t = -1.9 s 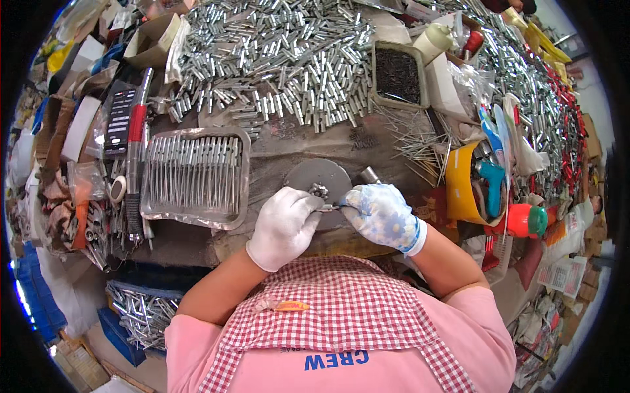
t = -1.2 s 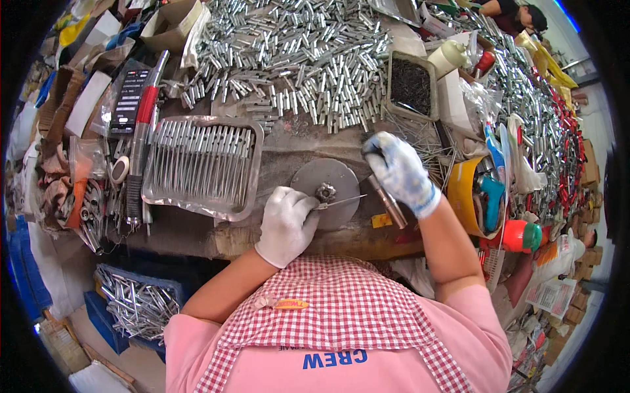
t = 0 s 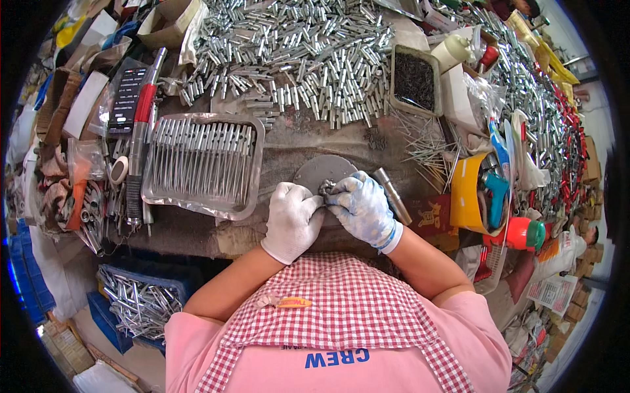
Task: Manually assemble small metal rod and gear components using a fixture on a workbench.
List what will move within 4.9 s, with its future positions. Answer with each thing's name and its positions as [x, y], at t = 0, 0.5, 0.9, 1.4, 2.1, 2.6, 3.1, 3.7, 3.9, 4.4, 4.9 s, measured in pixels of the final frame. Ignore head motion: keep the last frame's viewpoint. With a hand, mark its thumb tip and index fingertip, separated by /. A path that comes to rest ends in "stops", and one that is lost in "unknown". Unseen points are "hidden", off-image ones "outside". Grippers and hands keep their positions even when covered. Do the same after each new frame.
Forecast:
metal sleeve and thin rod assembly: [325, 201] [326, 202] [329, 203] [327, 203] [326, 202] [320, 198] [257, 170] [263, 181] [269, 181] [201, 165] hidden
left hand: [318, 211]/[321, 202] [318, 209]/[321, 202] [319, 210]/[322, 202] [318, 211]/[321, 202] [317, 207]/[320, 201] [313, 198]/[306, 180] [259, 175]/[259, 152] [262, 192]/[265, 163] [269, 193]/[273, 165] [207, 168]/[201, 154] [189, 137]/[184, 137]
right hand: [333, 210]/[332, 203] [333, 208]/[331, 202] [345, 205]/[342, 199] [333, 208]/[333, 202] [337, 221]/[335, 201] [336, 212]/[334, 208] [378, 209]/[433, 137] [428, 155]/[429, 156] [421, 149]/[422, 149] [410, 126]/[415, 132] [419, 119]/[422, 120]

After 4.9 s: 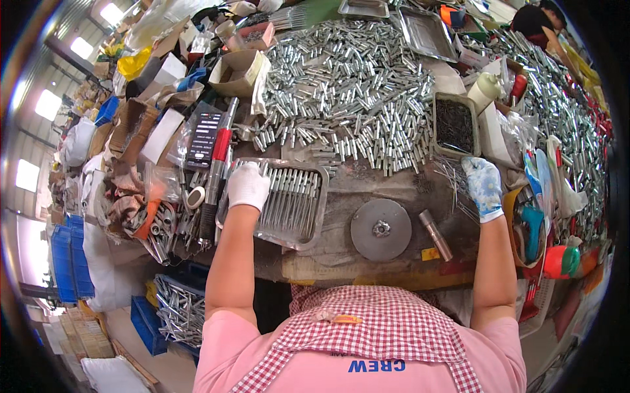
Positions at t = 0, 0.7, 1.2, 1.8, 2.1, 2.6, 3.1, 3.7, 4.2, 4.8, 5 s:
slotted metal sleeve: hidden hidden hidden [301, 125] [359, 212] [380, 246] [376, 243] stops
thin metal rod: hidden hidden [419, 203] [413, 239] [398, 232] [394, 248] [395, 241] [399, 236] [397, 240] hidden hidden
left hand: [262, 177]/[257, 176] [271, 168]/[264, 166] [264, 118]/[252, 116] [293, 128]/[297, 121] [349, 217]/[362, 205] [368, 250]/[376, 242] [370, 248]/[373, 242] [367, 246]/[368, 242] [374, 247]/[374, 243] stops
right hand: [463, 162]/[466, 162] [466, 173]/[466, 158] [459, 225]/[437, 222] [417, 248]/[411, 225] [403, 239]/[400, 230] [403, 250]/[398, 245] [409, 231]/[409, 217] [428, 188]/[427, 181] [412, 233]/[407, 225] [384, 249]/[387, 242] [383, 248]/[389, 238]

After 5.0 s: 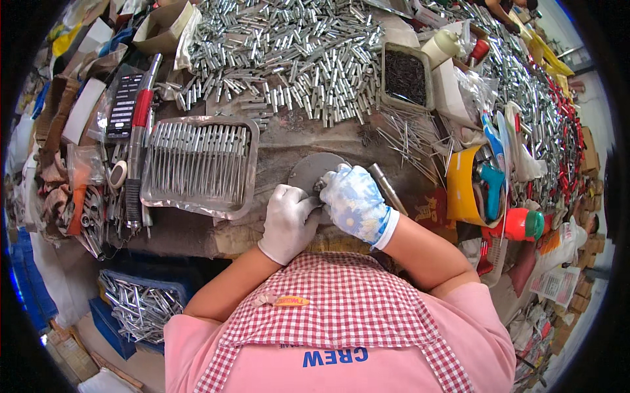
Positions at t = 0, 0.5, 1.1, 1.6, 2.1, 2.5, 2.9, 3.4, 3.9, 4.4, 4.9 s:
cylindrical steel tapping tool: [388, 190] [388, 190] [339, 214] [390, 194] [416, 173] stops
slotted metal sleeve: [318, 203] [320, 203] [322, 204] [323, 205] [321, 216] [299, 195] [296, 184] [184, 137] [188, 123] hidden hidden
thin metal rod: hidden hidden [355, 195] [349, 199] [333, 201] [319, 202] [315, 196] hidden hidden hidden hidden
left hand: [314, 213]/[318, 203] [314, 209]/[316, 202] [313, 208]/[315, 202] [317, 209]/[319, 203] [320, 215]/[319, 213] [313, 201]/[306, 187] [313, 195]/[289, 157] [189, 143]/[184, 138] [195, 127]/[188, 125] [252, 105]/[246, 97] [319, 198]/[316, 189]
right hand: [327, 209]/[333, 197] [331, 218]/[328, 202] [353, 233]/[349, 195] [388, 214]/[399, 182] [335, 226]/[331, 207] [318, 212]/[314, 208] [312, 203]/[307, 200] [383, 141]/[385, 125] [404, 140]/[403, 137] [408, 136]/[412, 129] [364, 193]/[361, 187]

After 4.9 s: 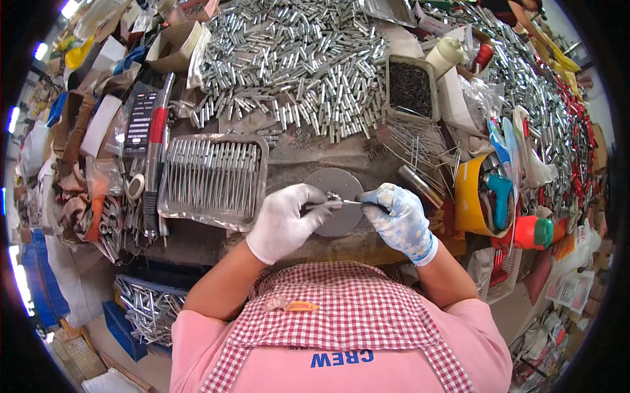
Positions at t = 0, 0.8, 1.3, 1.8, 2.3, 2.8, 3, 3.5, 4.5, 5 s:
slotted metal sleeve: [325, 205] [332, 220] [324, 217] [328, 220] [327, 219] [328, 217] stops
thin metal rod: [354, 202] [350, 219] [354, 209] [355, 211] [354, 210] hidden hidden hidden hidden [355, 207]
left hand: [324, 213]/[321, 205] [325, 226]/[328, 220] [320, 223]/[321, 217] [324, 224]/[323, 220] [323, 224]/[323, 219] [323, 226]/[325, 216] [323, 227]/[324, 216] [322, 227]/[323, 215] [321, 223]/[322, 215] [323, 220]/[324, 215]
right hand: [368, 207]/[364, 201] [359, 221]/[357, 218] [368, 148]/[369, 143] [382, 146]/[383, 138] [380, 157]/[378, 148] [341, 224]/[336, 215] [340, 222]/[336, 215] [332, 221]/[335, 216] [339, 235]/[335, 217] [420, 206]/[427, 174]

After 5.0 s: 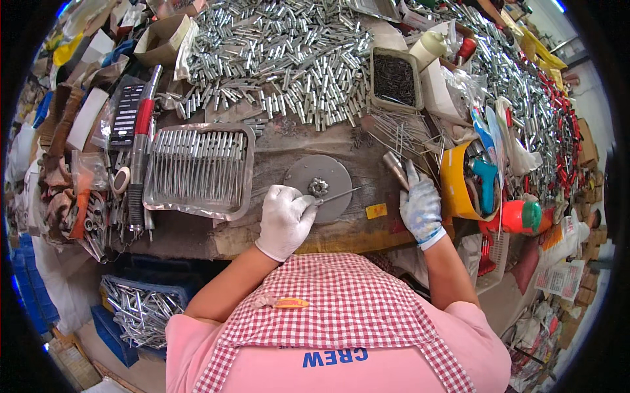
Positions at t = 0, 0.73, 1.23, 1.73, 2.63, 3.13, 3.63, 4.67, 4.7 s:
cylindrical steel tapping tool: [399, 172] [381, 191] [401, 172] stops
slotted metal sleeve: [318, 201] [319, 203] [296, 195] [282, 177] [208, 127] hidden hidden hidden hidden
thin metal rod: [344, 194] [342, 194] [319, 207] [306, 200] hidden hidden hidden hidden hidden
thin metal rod: hidden hidden hidden hidden hidden hidden [341, 197] [343, 210] [342, 210]
left hand: [312, 208]/[313, 202] [311, 208]/[311, 203] [302, 198]/[301, 192] [289, 187]/[288, 175] [209, 134]/[201, 129] [256, 120]/[251, 117] [315, 204]/[321, 196] [317, 217]/[321, 204] [316, 217]/[320, 203]
right hand: [407, 195]/[414, 163] [378, 216]/[385, 186] [328, 216]/[327, 205] [312, 218]/[311, 204] [423, 129]/[423, 126] [384, 169]/[380, 160] [350, 201]/[348, 192] [350, 212]/[348, 207] [350, 212]/[348, 206]

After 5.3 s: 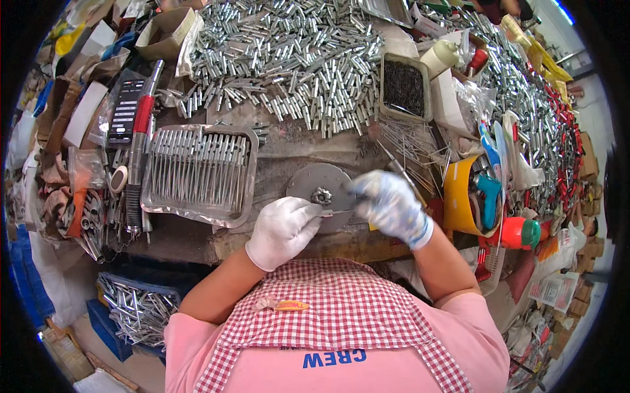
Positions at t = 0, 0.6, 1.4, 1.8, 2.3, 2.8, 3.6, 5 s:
cylindrical steel tapping tool: [409, 185] [409, 185] [409, 185] [409, 185] [409, 185] [409, 185] [409, 185] [360, 221]
thin metal rod: [343, 211] [342, 207] [335, 208] [342, 206] [351, 203] [359, 200] hidden [334, 207]
right hand: [354, 205]/[350, 187] [361, 171]/[362, 163] [335, 215]/[333, 207] [332, 212]/[334, 203] [318, 216]/[323, 209] [316, 223]/[320, 215] [324, 232]/[322, 208] [357, 237]/[368, 200]

